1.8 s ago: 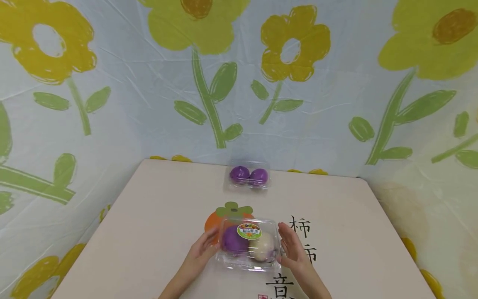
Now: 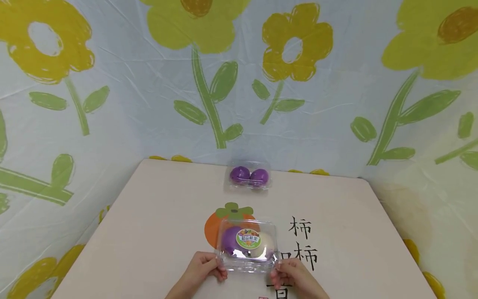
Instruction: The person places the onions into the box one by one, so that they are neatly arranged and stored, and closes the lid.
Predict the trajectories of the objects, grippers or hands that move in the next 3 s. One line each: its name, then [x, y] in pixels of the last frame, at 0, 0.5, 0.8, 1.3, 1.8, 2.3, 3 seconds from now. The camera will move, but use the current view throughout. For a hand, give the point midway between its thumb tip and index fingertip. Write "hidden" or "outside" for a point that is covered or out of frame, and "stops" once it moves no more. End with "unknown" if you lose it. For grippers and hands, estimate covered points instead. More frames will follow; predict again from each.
clear plastic box with sticker, holding a purple and a white onion: [247, 245] [247, 245] [247, 245] [247, 243] [247, 234] [247, 221] [248, 211]
left hand: [223, 269] [223, 268] [223, 267] [223, 264] [223, 255] [225, 239] [227, 226]
right hand: [274, 274] [275, 273] [275, 273] [274, 272] [272, 261] [270, 243] [270, 231]

